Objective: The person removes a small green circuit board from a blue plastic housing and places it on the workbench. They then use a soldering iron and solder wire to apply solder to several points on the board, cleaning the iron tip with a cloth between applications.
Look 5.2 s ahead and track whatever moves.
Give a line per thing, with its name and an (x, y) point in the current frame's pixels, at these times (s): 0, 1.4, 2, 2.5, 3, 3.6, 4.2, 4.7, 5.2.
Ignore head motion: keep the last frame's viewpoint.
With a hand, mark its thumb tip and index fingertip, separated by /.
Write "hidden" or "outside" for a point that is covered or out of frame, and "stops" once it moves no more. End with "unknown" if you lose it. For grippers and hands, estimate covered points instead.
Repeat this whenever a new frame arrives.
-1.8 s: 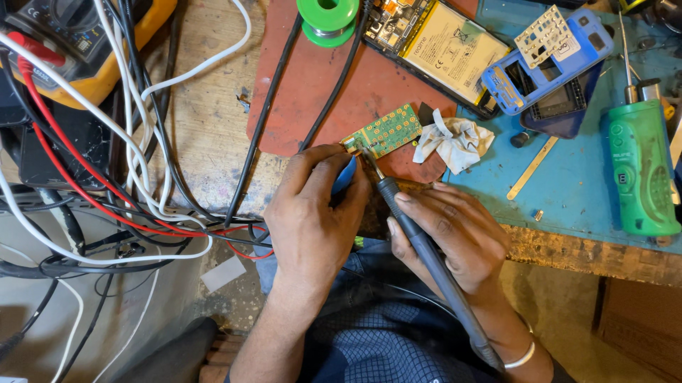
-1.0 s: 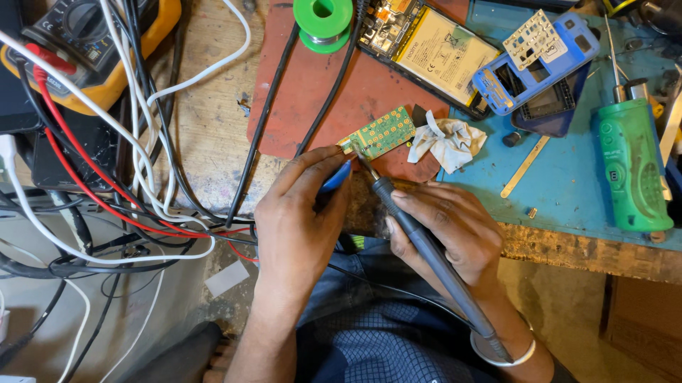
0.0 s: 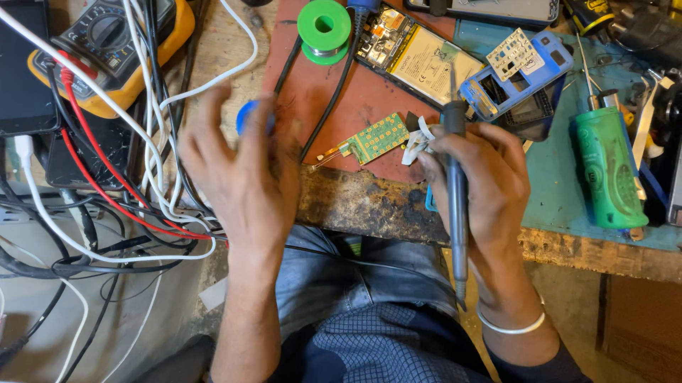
grey soldering iron: (457, 186) (403, 214) (400, 207) (508, 205) (564, 197) (388, 158) (387, 158) (410, 179) (396, 166)
small green circuit board: (377, 139) (381, 132) (396, 129) (392, 132) (390, 134) hidden hidden (392, 134) (386, 132)
stained white cloth: (419, 141) (408, 135) (372, 154) (400, 165) (479, 190) (375, 163) (381, 169) (385, 175) (375, 162)
left hand: (304, 132)/(272, 99) (356, 159)/(348, 146) (355, 159)/(348, 145) (352, 161)/(346, 140) (355, 159)/(349, 144) (360, 160)/(353, 144) stops
right hand: (428, 163)/(440, 150) (397, 199)/(385, 172) (396, 193)/(388, 167) (469, 177)/(486, 161) (469, 166)/(518, 152) (392, 161)/(372, 150) (388, 163)/(373, 155) (397, 170)/(382, 159) (392, 164)/(377, 153)

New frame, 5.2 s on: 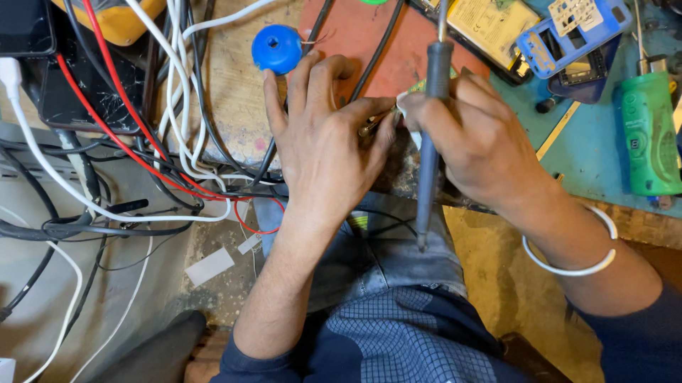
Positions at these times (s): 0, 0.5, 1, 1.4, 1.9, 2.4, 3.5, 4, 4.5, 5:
grey soldering iron: (432, 128) (428, 132) (436, 139) (555, 184) (549, 210) (538, 229) (559, 217) (527, 217) (524, 208) (506, 213)
stained white cloth: (410, 122) (406, 122) (416, 121) (455, 167) (451, 191) (452, 231) (461, 209) (448, 221) (445, 207) (423, 205)
left hand: (391, 122)/(383, 103) (391, 122)/(383, 102) (388, 122)/(382, 102) (398, 142)/(383, 111) (420, 199)/(421, 179) (424, 218)/(428, 202) (437, 231)/(438, 212) (428, 216)/(430, 192) (422, 205)/(414, 183) (400, 194)/(392, 156)
right hand: (426, 126)/(414, 112) (416, 131)/(410, 117) (430, 140)/(427, 130) (485, 153)/(544, 157) (487, 189)/(542, 185) (471, 222)/(527, 200) (514, 205)/(551, 193) (459, 223)/(514, 189) (462, 206)/(506, 180) (443, 209)/(484, 183)

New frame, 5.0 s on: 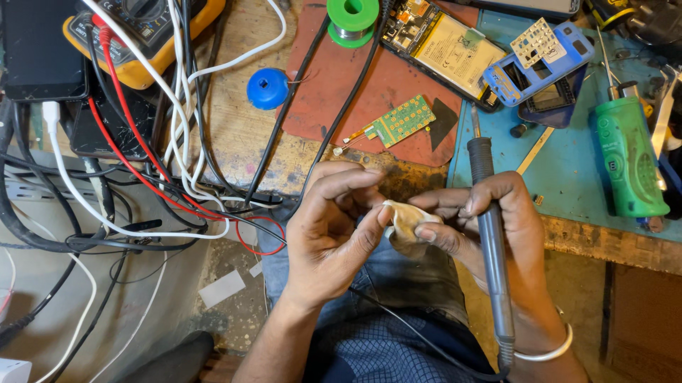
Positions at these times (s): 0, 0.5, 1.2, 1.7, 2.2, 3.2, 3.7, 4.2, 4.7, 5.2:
grey soldering iron: (491, 234) (481, 244) (526, 225) (411, 173) (397, 159) (391, 143) (410, 177) (455, 194) (591, 200) (574, 211)
small green circuit board: (403, 121) (403, 121) (403, 121) (401, 118) (415, 108) (416, 101) (406, 119) stops
stained white cloth: (408, 226) (402, 231) (450, 222) (391, 141) (379, 126) (373, 120) (390, 145) (421, 168) (507, 139) (507, 139)
left hand: (383, 215)/(373, 179) (380, 217)/(382, 197) (424, 238)/(422, 222) (378, 160)/(370, 123) (371, 164)/(372, 123) (361, 164)/(369, 128) (364, 167)/(368, 132) (361, 166)/(365, 134) (325, 136)/(315, 109) (329, 111)/(320, 94)
right hand: (431, 230)/(470, 205) (424, 242)/(461, 218) (460, 205)/(515, 201) (403, 169)/(398, 161) (395, 170)/(394, 163) (396, 160)/(392, 157) (399, 168)/(395, 166) (446, 183)/(452, 186) (576, 151)/(604, 171) (535, 168)/(574, 191)

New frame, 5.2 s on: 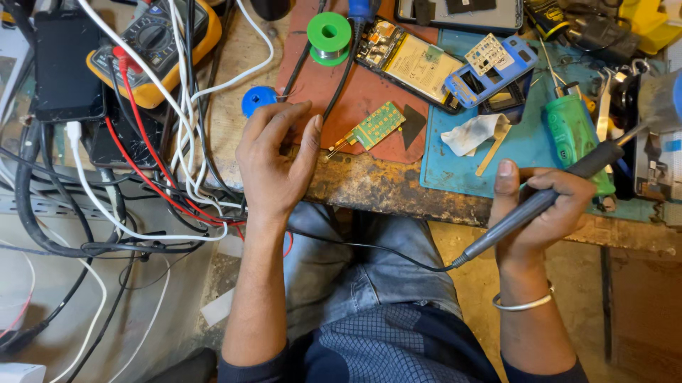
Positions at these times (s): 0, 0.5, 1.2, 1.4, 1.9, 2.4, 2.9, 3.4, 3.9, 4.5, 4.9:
grey soldering iron: (543, 199) (536, 188) (540, 192) (540, 202) (534, 223) (538, 232) (477, 206) (497, 198) (486, 211) (439, 197) (462, 204)
green solder wire spool: (329, 39) (329, 39) (329, 39) (329, 39) (328, 42) (348, 95) (376, 169) (373, 173) (352, 178) (298, 174) (308, 182)
left hand: (316, 121)/(307, 106) (322, 118)/(313, 108) (320, 120)/(313, 110) (318, 114)/(302, 108) (327, 67)/(333, 1) (348, 134)/(356, 71) (366, 202)/(390, 144) (373, 209)/(397, 162) (383, 212)/(382, 193) (340, 186)/(330, 173) (345, 188)/(336, 172)
right hand: (506, 163)/(542, 181) (496, 158)/(537, 170) (505, 164)/(538, 173) (500, 174)/(535, 185) (498, 195)/(532, 205) (498, 197)/(537, 204) (426, 195)/(459, 186) (436, 191)/(482, 181) (428, 208)/(473, 193) (398, 188)/(428, 177) (441, 196)/(446, 170)

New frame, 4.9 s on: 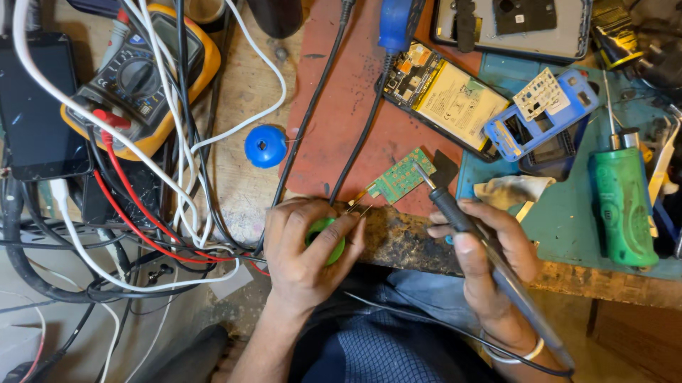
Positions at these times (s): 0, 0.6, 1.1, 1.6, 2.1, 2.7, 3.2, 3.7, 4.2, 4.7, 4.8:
grey soldering iron: (485, 253) (485, 280) (427, 265) (384, 231) (409, 230) (418, 232) (473, 281) (466, 279) stops
small green circuit board: (403, 177) (403, 177) (403, 177) (366, 187) (389, 189) (392, 180) (424, 178) stops
green solder wire spool: (324, 240) (320, 245) (285, 246) (306, 274) (286, 258) (296, 260) (340, 230) (343, 230) (349, 227) stops
left hand: (359, 223)/(351, 213) (354, 227)/(347, 221) (318, 233)/(310, 220) (333, 260)/(326, 255) (317, 241)/(308, 234) (324, 239)/(317, 236) (362, 217)/(359, 207) (370, 216)/(365, 203) (373, 214)/(369, 200) stops
right hand: (463, 244)/(470, 209) (438, 246)/(449, 230) (395, 237)/(394, 214) (368, 208)/(362, 181) (385, 213)/(381, 179) (397, 203)/(392, 176) (435, 252)/(449, 219) (417, 239)/(436, 216) (412, 245)/(430, 218) stops

